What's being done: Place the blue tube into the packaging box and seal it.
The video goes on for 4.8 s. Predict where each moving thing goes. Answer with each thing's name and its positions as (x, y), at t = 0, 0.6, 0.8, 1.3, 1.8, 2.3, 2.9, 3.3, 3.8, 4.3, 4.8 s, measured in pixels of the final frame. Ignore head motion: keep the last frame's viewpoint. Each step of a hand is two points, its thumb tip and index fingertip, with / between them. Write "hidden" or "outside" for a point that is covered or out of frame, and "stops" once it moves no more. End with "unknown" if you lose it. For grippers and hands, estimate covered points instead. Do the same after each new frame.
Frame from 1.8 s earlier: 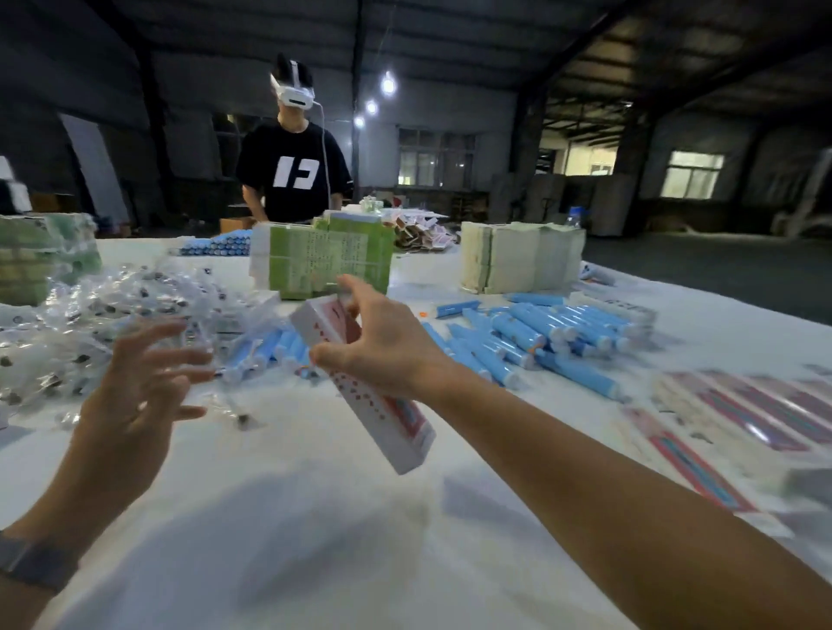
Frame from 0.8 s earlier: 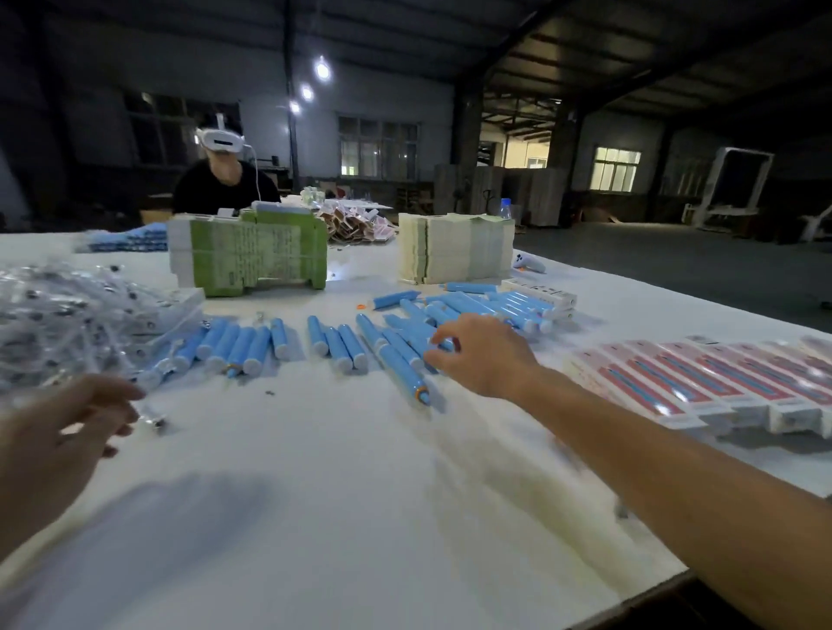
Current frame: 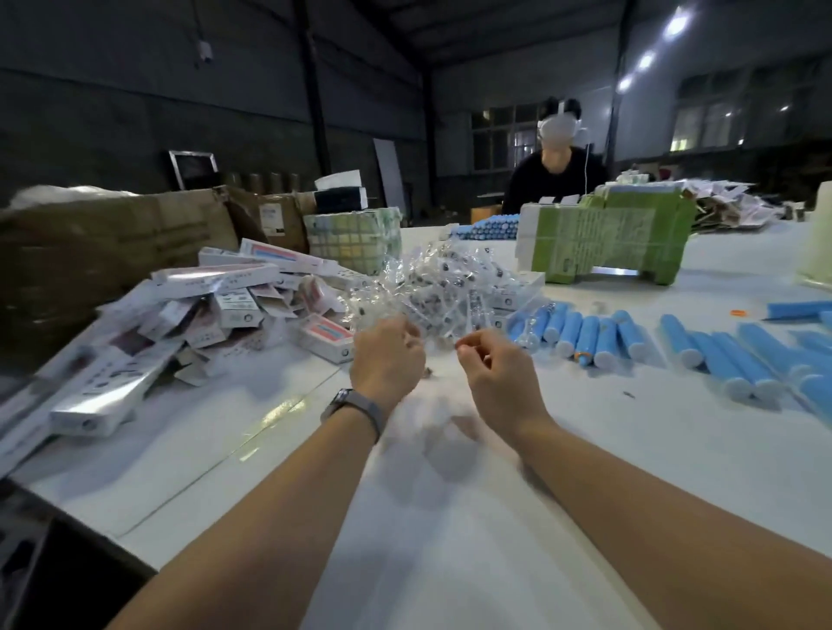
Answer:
white and pink toothbrush box: (326, 338) (358, 290) (460, 246) (472, 335) (480, 352) (475, 343) (485, 342) (498, 345) (489, 345) (451, 330) (455, 329)
blue tube: (607, 340) (607, 340) (607, 340) (607, 340) (607, 340) (609, 342) (585, 248) (533, 188) (495, 256) hidden hidden
blue tube: (629, 334) (629, 334) (629, 334) (629, 334) (629, 334) (664, 323) (730, 310) stops
brush head in clear wrapper: (531, 380) (531, 380) (531, 380) (531, 380) (531, 380) (531, 380) (531, 380) (531, 380) (531, 380) (538, 302) (544, 232)
left hand: (409, 340)/(421, 333) (385, 313)/(377, 315) (469, 315)/(436, 281) (498, 356)/(491, 314) (504, 370)/(493, 334) (512, 343)/(479, 316) (504, 346)/(481, 319) (524, 355)/(487, 333) (511, 347)/(475, 332) (475, 329)/(444, 325) (476, 331)/(442, 321)
right hand: (464, 347)/(454, 353) (463, 345)/(452, 347) (497, 307)/(481, 313) (524, 298)/(500, 319) (593, 349)/(607, 360) (603, 351)/(621, 359) (581, 228)/(609, 195) (508, 216)/(578, 54) (481, 258)/(496, 241) (509, 388)/(497, 382) (529, 262)/(550, 195)

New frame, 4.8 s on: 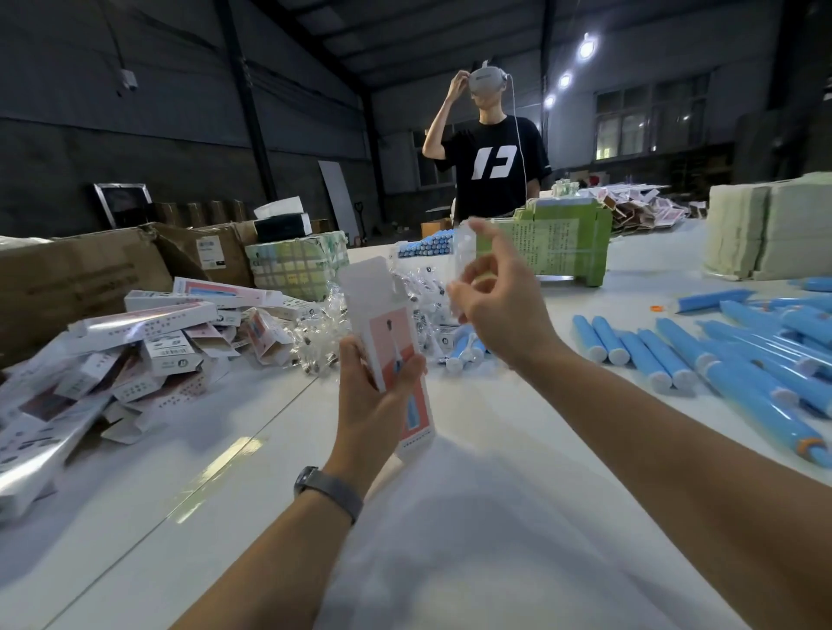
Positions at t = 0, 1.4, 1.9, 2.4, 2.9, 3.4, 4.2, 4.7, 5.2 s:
white and pink toothbrush box: (391, 357) (410, 366) (408, 370) (408, 373) (408, 376) (405, 377) (408, 388) stops
left hand: (415, 355)/(381, 349) (417, 347)/(392, 330) (398, 338)/(379, 302) (395, 340)/(375, 290) (388, 323)/(384, 301) (384, 326)/(382, 302) (386, 326)/(385, 303) (372, 314)/(385, 309) (373, 318)/(384, 307)
right hand: (456, 285)/(468, 221) (399, 314)/(408, 318) (403, 333)/(424, 261) (403, 338)/(422, 285) (403, 335)/(409, 301) (398, 344)/(421, 284) (399, 322)/(408, 311) (398, 313)/(403, 311) (400, 310)/(400, 307)

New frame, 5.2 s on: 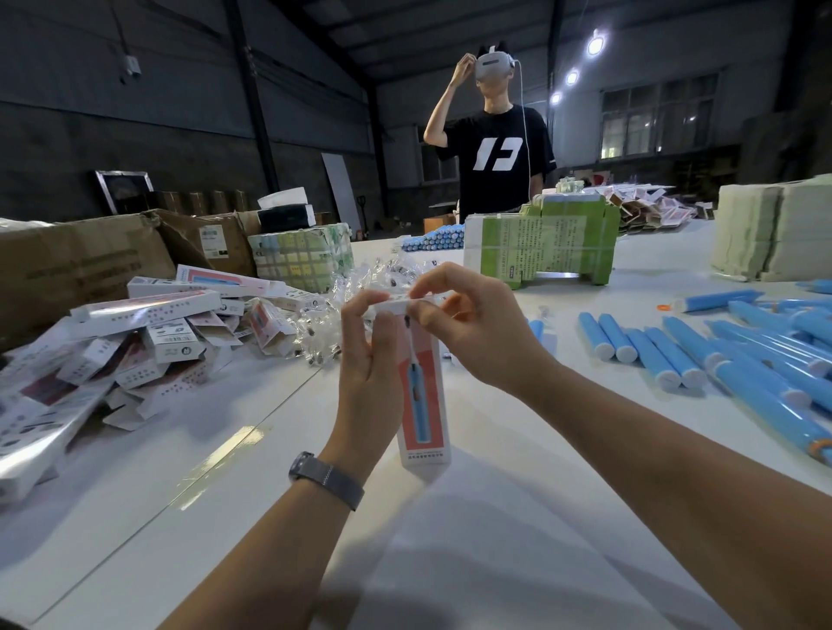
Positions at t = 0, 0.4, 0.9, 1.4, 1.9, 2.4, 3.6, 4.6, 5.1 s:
left hand: (384, 308)/(396, 297) (392, 314)/(389, 280) (393, 312)/(398, 297) (398, 317)/(399, 307) (398, 310)/(396, 307) (401, 316)/(396, 303) (391, 314)/(393, 304) unknown
right hand: (410, 300)/(411, 298) (414, 285)/(404, 286) (416, 287)/(412, 293) (414, 282)/(405, 288) (414, 286)/(402, 293) (416, 287)/(406, 295) (415, 313)/(417, 298) unknown

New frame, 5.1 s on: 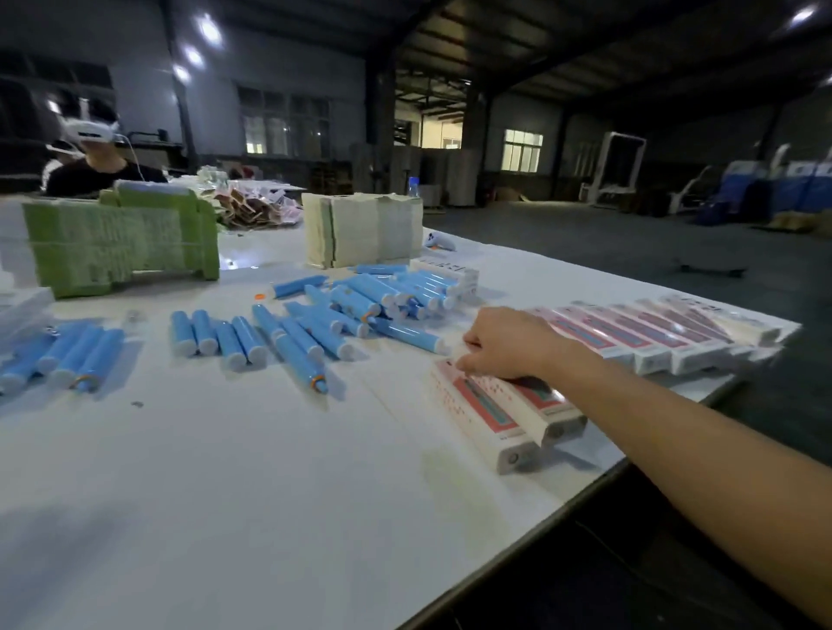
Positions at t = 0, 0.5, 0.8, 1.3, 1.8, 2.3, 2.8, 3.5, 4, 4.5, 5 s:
blue tube: (99, 359) (99, 359) (99, 359) (99, 359) (99, 359) (99, 359) (99, 359) (101, 342) (57, 299) outside outside

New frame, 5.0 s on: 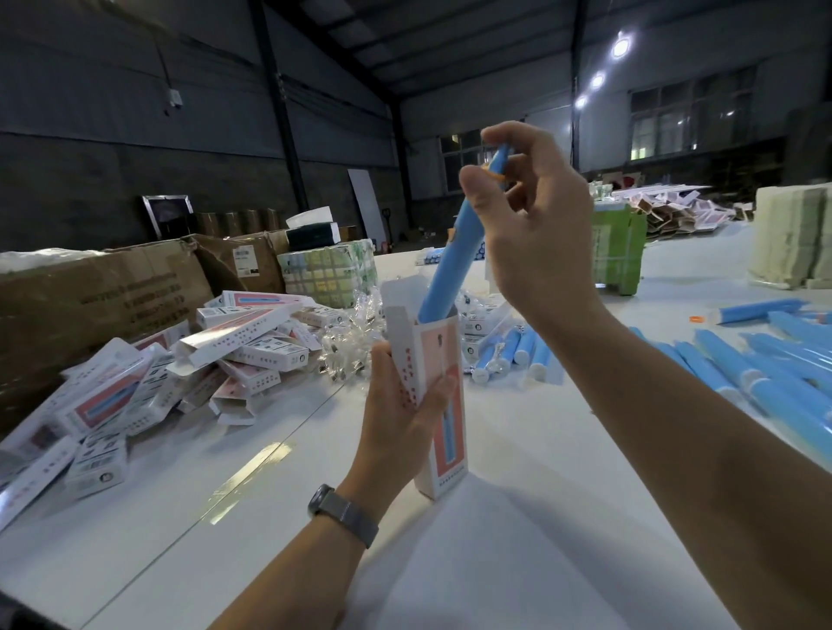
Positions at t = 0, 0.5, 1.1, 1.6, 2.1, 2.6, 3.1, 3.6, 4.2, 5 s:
white and pink toothbrush box: (432, 390) (452, 382) (420, 387) (362, 357) (368, 359) (408, 374) (416, 373) (410, 377) (412, 382) (425, 390)
blue tube: (462, 243) (449, 285) hidden hidden (388, 316) (425, 324) hidden hidden hidden hidden
brush head in clear wrapper: hidden hidden hidden hidden (440, 345) (477, 238) (429, 269) (423, 311) hidden hidden
left hand: (444, 366)/(415, 356) (451, 372)/(430, 350) (427, 363)/(405, 347) (395, 353)/(364, 350) (400, 354)/(372, 346) (434, 366)/(409, 350) (431, 361)/(407, 345) (429, 356)/(406, 343) (430, 362)/(408, 339) (417, 351)/(394, 312)
right hand: (468, 163)/(482, 141) (413, 251)/(442, 215) (407, 295)/(412, 307) (443, 382)/(442, 369) (445, 355)/(424, 323) (470, 252)/(482, 192) (429, 272)/(445, 228) (423, 304)/(424, 291) (405, 327)/(414, 329) (424, 330)/(416, 301)

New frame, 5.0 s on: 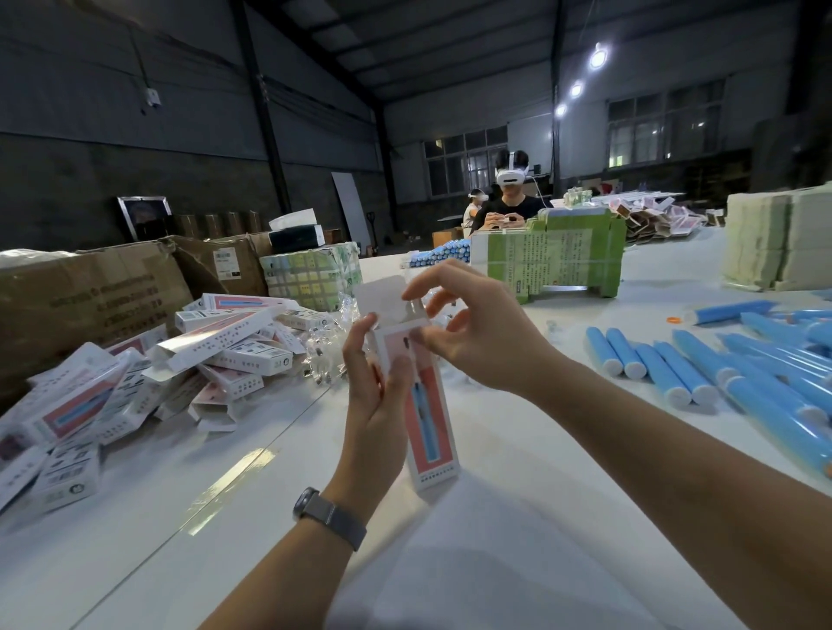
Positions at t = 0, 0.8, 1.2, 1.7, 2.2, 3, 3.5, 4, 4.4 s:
white and pink toothbrush box: (416, 390) (422, 393) (421, 403) stops
left hand: (405, 352)/(382, 313) (411, 355)/(402, 317) (407, 353)/(388, 318) (405, 351)/(394, 321) (389, 345)/(384, 325) (395, 346)/(389, 327) (394, 348)/(392, 322) (397, 348)/(398, 312) (397, 348)/(392, 307)
right hand: (412, 330)/(404, 302) (410, 327)/(411, 294) (411, 321)/(403, 273) (401, 324)/(409, 306) (406, 333)/(407, 320) (405, 327)/(396, 323) (404, 321)/(398, 321) stops

